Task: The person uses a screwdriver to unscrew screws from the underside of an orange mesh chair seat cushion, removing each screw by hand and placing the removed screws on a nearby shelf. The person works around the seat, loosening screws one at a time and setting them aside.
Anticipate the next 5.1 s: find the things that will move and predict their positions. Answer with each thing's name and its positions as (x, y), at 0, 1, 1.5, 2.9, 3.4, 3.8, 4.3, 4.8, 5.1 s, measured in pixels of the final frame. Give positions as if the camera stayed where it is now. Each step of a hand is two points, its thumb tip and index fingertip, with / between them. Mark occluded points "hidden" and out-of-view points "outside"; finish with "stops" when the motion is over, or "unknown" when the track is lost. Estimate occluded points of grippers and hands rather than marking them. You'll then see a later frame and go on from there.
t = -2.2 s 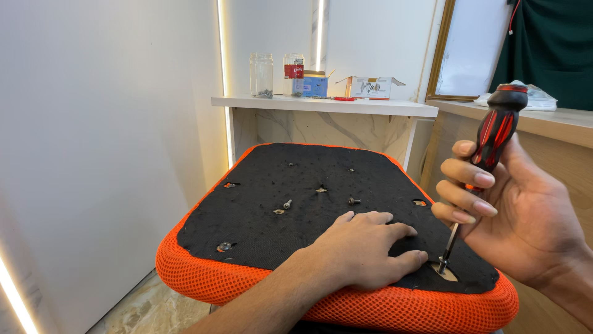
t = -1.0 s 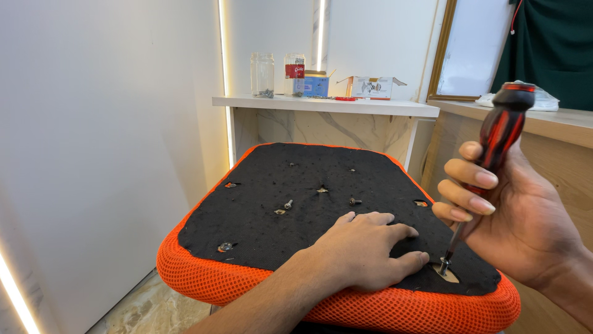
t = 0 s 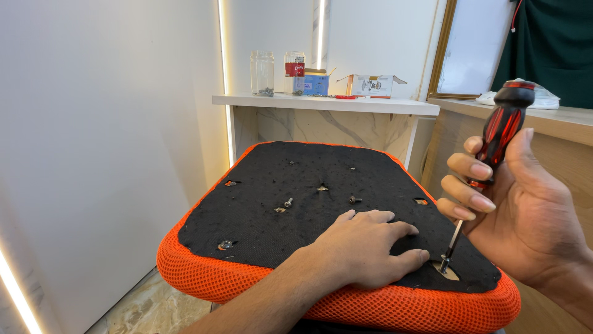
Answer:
right hand: (532, 130)/(475, 153) (537, 124)/(478, 152) (517, 118)/(484, 155) (535, 121)/(477, 155) (519, 115)/(489, 154) (519, 119)/(489, 155) (534, 118)/(477, 149) (514, 124)/(483, 154) (517, 120)/(480, 153)

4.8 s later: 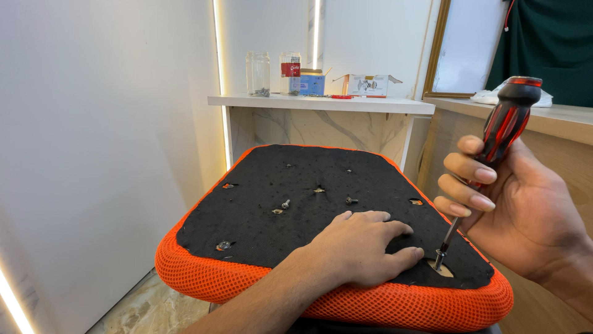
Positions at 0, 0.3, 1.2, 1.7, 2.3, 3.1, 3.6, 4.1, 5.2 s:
right hand: (507, 123)/(476, 154) (510, 119)/(474, 153) (515, 111)/(481, 153) (538, 121)/(473, 153) (525, 113)/(474, 150) (547, 120)/(485, 153) (526, 102)/(494, 152) (550, 111)/(476, 150) (543, 118)/(480, 148)

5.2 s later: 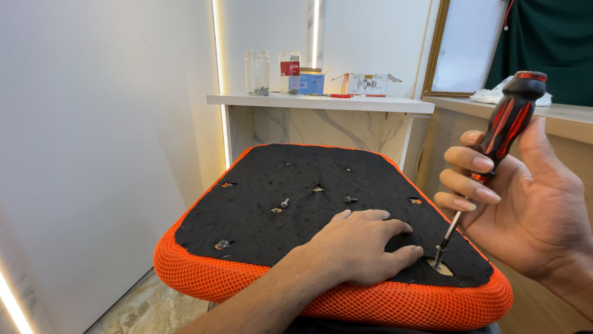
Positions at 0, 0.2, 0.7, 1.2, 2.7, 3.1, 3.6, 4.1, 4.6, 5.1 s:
left hand: (416, 255)/(401, 234) (421, 251)/(402, 197) (421, 256)/(398, 228) (420, 256)/(398, 231) (420, 255)/(397, 232) (418, 255)/(397, 231) (418, 255)/(397, 231) (417, 255)/(396, 232) (420, 254)/(391, 217) (417, 253)/(392, 230)
right hand: (543, 116)/(480, 146) (521, 112)/(493, 146) (550, 119)/(483, 147) (535, 111)/(484, 147) (521, 108)/(493, 146) (522, 112)/(487, 144) (544, 122)/(482, 149) (517, 106)/(499, 143) (534, 107)/(491, 147) (546, 113)/(488, 146)

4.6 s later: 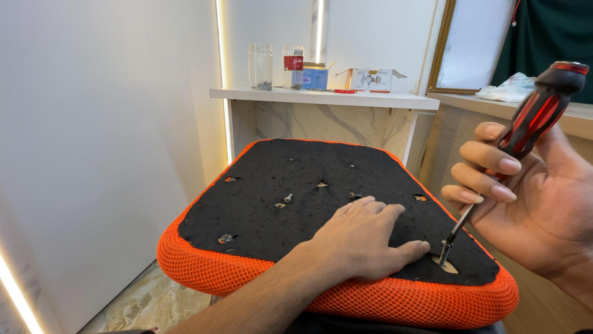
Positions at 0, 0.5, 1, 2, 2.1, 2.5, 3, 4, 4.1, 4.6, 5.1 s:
red and black screwdriver: (511, 150) (503, 149) (505, 148) (503, 145) (496, 143) (498, 144) (497, 140) (491, 144) (491, 146) (491, 145) (496, 143)
silver metal screw: (444, 252) (444, 253) (446, 254) (451, 248) (450, 248) (448, 255) (446, 255) (445, 250) (444, 251) (454, 247) (451, 243)
left hand: (426, 251)/(396, 214) (423, 250)/(397, 227) (433, 257)/(406, 233) (478, 274)/(469, 260) (472, 274)/(465, 261) (464, 262)/(458, 248) (463, 255)/(454, 237) (461, 252)/(446, 236) (462, 253)/(445, 237) (469, 261)/(442, 248) (469, 261)/(444, 246)
right hand: (548, 101)/(503, 142) (560, 108)/(499, 142) (528, 103)/(499, 140) (537, 97)/(496, 135) (548, 107)/(484, 138) (544, 105)/(484, 136) (529, 106)/(482, 135) (525, 115)/(479, 132) (526, 112)/(480, 131) (524, 111)/(480, 134) (530, 109)/(479, 136)

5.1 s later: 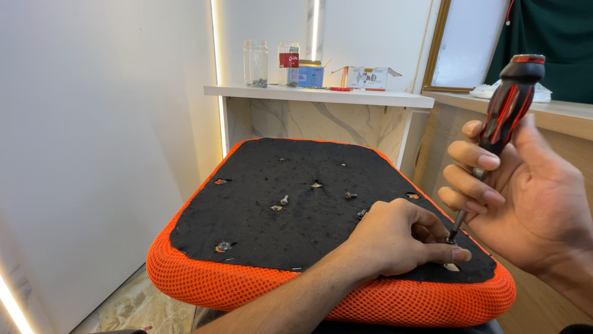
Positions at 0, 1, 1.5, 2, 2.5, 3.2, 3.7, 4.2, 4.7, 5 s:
left hand: (465, 262)/(441, 246) (470, 254)/(443, 246) (474, 257)/(438, 250) (458, 261)/(455, 245) (463, 258)/(448, 246) (463, 258)/(448, 244) (460, 256)/(452, 240) (461, 257)/(451, 241) stops
right hand: (528, 110)/(477, 137) (523, 115)/(473, 131) (512, 113)/(473, 137) (517, 111)/(474, 132) (527, 105)/(476, 130) (528, 100)/(476, 129) (539, 102)/(491, 136) (548, 106)/(485, 137) (521, 102)/(481, 131) (528, 100)/(489, 135)

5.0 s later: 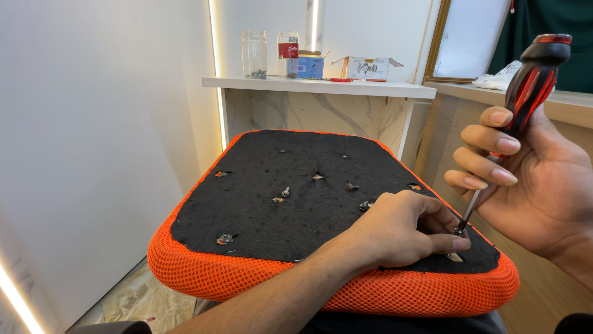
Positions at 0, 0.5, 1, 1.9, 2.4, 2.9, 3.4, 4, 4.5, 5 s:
red and black screwdriver: (509, 130) (500, 130) (500, 131) (497, 131) (496, 133) (490, 130) (492, 130) (487, 131) stops
left hand: (464, 251)/(451, 235) (464, 252)/(451, 237) (467, 252)/(450, 241) (466, 248)/(448, 244) (470, 249)/(453, 243) (467, 246)/(453, 239) (468, 247)/(457, 239) (464, 247)/(456, 245) (464, 250)/(456, 247) (463, 250)/(456, 241)
right hand: (541, 85)/(499, 121) (537, 94)/(485, 118) (539, 86)/(483, 113) (531, 90)/(469, 109) (532, 98)/(481, 114) (530, 103)/(483, 109) (519, 98)/(482, 115) (533, 98)/(463, 118) (524, 97)/(472, 115) (521, 105)/(476, 117)

